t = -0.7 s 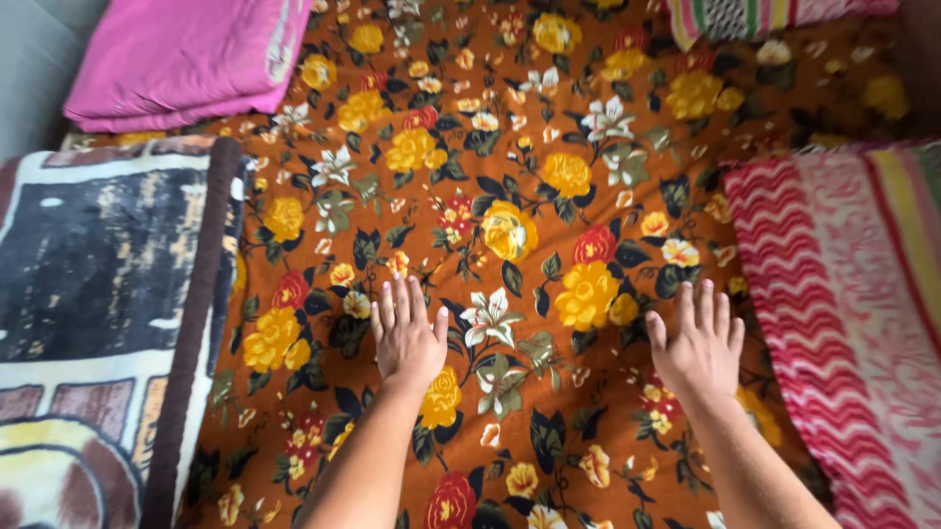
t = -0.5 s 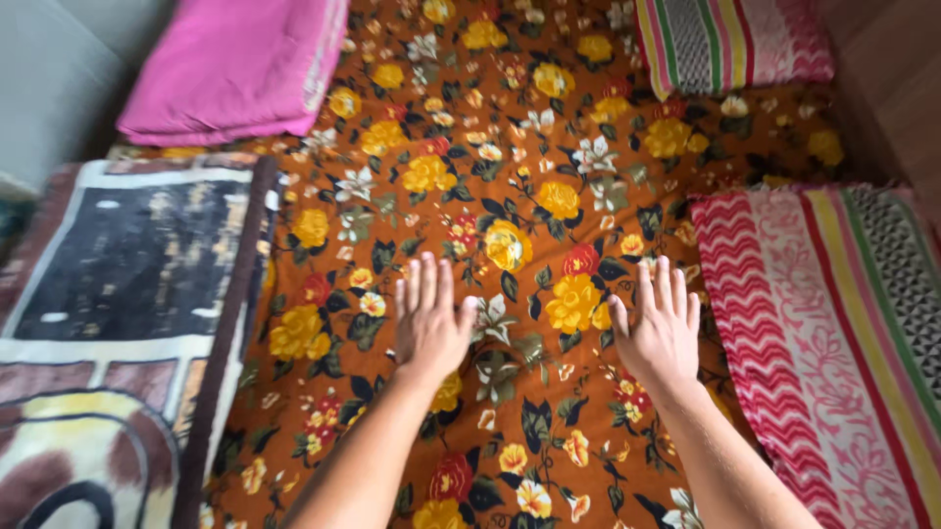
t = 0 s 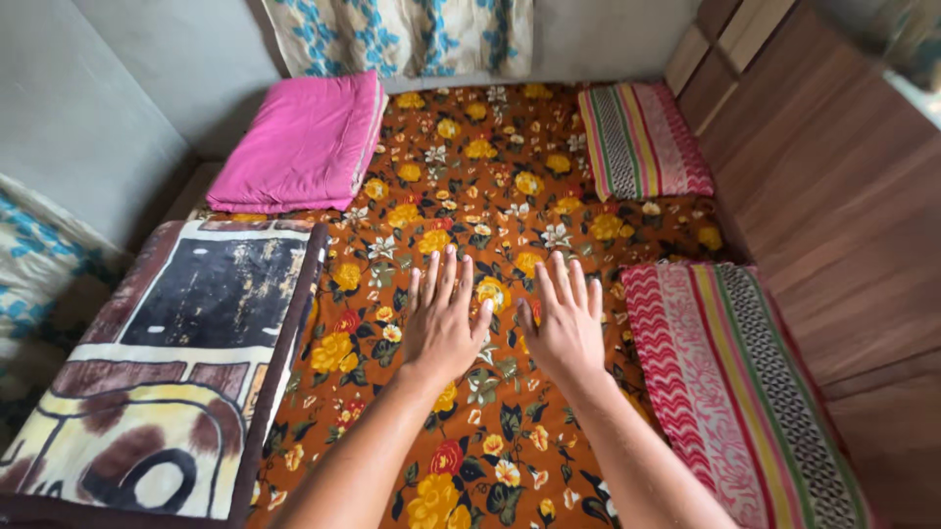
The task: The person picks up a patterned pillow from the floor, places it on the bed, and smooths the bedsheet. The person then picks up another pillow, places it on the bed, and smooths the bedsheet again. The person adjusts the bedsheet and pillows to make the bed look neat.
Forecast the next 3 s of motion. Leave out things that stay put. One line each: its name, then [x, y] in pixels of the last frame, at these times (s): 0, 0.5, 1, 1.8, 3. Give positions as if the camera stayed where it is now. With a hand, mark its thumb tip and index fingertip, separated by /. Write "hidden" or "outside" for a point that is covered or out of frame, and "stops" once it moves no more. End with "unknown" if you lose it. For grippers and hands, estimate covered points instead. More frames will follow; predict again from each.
left hand: [486, 302]/[464, 257] [409, 416]/[371, 324] outside unknown
right hand: [521, 300]/[545, 260] [436, 419]/[476, 345] outside unknown

